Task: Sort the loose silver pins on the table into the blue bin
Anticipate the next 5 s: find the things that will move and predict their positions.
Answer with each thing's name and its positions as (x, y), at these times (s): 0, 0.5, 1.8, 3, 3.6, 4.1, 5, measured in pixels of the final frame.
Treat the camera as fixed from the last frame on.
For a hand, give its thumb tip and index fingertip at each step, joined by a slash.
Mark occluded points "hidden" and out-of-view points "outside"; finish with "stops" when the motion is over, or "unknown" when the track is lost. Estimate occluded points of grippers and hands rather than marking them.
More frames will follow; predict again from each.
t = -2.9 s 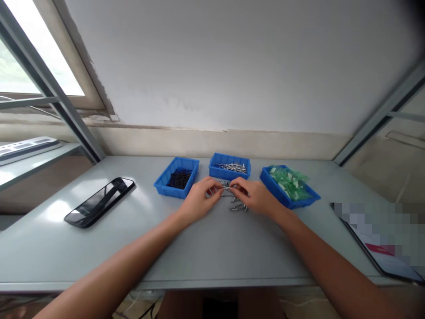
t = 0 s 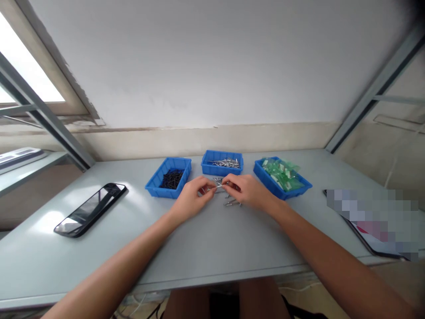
right hand: (224, 189)/(223, 189) (223, 190)/(220, 189) (223, 189)/(220, 189) (223, 190)/(220, 188) (224, 190)/(222, 190) (226, 188)/(222, 186) (235, 175)/(230, 162)

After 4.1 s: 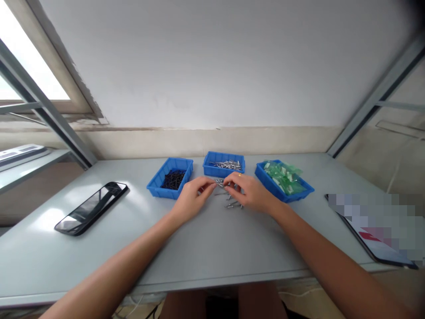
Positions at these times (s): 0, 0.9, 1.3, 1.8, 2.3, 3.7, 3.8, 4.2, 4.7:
left hand: (215, 186)/(217, 188) (218, 199)/(221, 191) (214, 193)/(215, 196) (214, 190)/(215, 192) (214, 191)/(215, 193) (217, 196)/(218, 199) (217, 196)/(218, 200) (214, 188)/(215, 191) (215, 187)/(216, 189)
right hand: (228, 189)/(223, 187) (237, 176)/(232, 163) (229, 185)/(223, 183) (228, 187)/(224, 189) (227, 186)/(223, 186) (227, 188)/(222, 187) (226, 188)/(222, 188) (228, 185)/(225, 186) (226, 192)/(224, 193)

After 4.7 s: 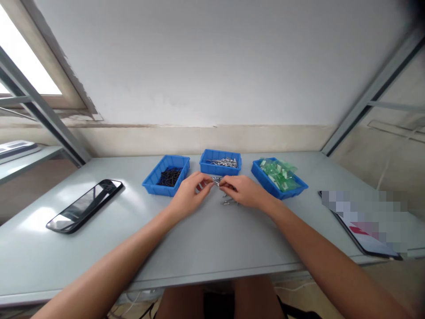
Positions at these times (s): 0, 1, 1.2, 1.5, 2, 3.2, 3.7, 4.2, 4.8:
left hand: (211, 184)/(212, 187) (212, 191)/(214, 193) (212, 191)/(214, 193) (212, 192)/(214, 195) (211, 187)/(213, 190) (214, 186)/(213, 183) (215, 190)/(214, 187) (212, 188)/(212, 189) (220, 201)/(222, 195)
right hand: (222, 189)/(220, 190) (223, 186)/(219, 184) (223, 186)/(219, 184) (223, 186)/(218, 184) (224, 183)/(220, 182) (220, 187)/(213, 178) (221, 186)/(217, 186) (222, 190)/(218, 188) (232, 174)/(228, 159)

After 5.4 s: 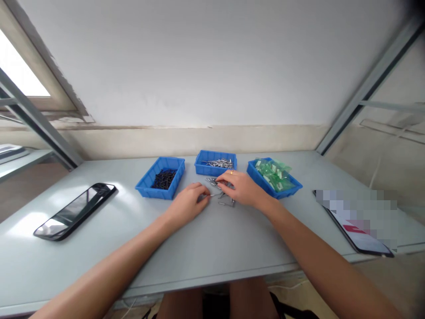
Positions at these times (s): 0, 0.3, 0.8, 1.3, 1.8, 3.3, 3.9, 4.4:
silver pin: (216, 182) (212, 190) (211, 185) (211, 187) (212, 190) (210, 188) stops
left hand: (209, 198)/(211, 199) (207, 191)/(210, 192) (205, 189)/(208, 190) (206, 186)/(206, 187) (210, 195)/(210, 198) (211, 191)/(211, 187) (209, 188)/(210, 189) (209, 188)/(211, 189)
right hand: (220, 185)/(215, 183) (218, 190)/(215, 192) (219, 186)/(217, 188) (218, 191)/(217, 195) (217, 189)/(211, 189) (216, 194)/(213, 192) (219, 184)/(219, 189) (215, 193)/(214, 194)

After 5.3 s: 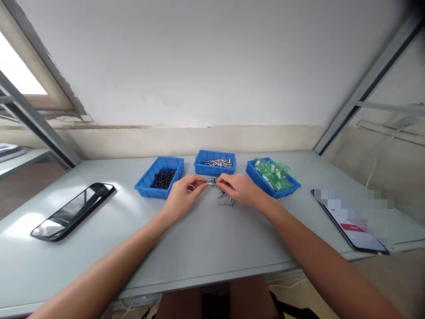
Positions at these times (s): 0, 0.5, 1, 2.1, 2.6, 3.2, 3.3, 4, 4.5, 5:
silver pin: (211, 183) (210, 183) (214, 190) (216, 189) (220, 177) hidden hidden hidden hidden hidden
left hand: (207, 184)/(207, 183) (205, 182)/(205, 181) (211, 192)/(212, 194) (211, 193)/(214, 197) (209, 196)/(212, 194) (209, 201)/(214, 201) (210, 201)/(214, 201) (209, 201)/(213, 201) (210, 201)/(214, 200) (213, 198)/(215, 201)
right hand: (219, 184)/(218, 188) (218, 192)/(216, 191) (218, 192)/(218, 191) (219, 191)/(222, 193) (222, 179)/(221, 180) (227, 177)/(223, 164) (227, 176)/(224, 162) (223, 196)/(221, 196) (225, 200)/(222, 203) (218, 191)/(218, 190)

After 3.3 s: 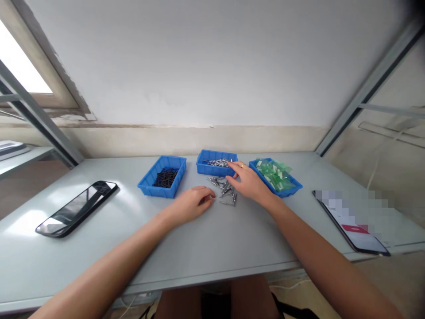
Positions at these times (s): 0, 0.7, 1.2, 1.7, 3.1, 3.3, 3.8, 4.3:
silver pin: hidden hidden (221, 197) (218, 192) (214, 184) stops
left hand: (212, 200)/(216, 200) (211, 201)/(215, 200) (212, 200)/(216, 200) (215, 198)/(217, 201) (210, 187)/(211, 191) stops
right hand: (229, 176)/(226, 162) (225, 196)/(223, 195) (226, 199)/(223, 203) (221, 190)/(220, 189) stops

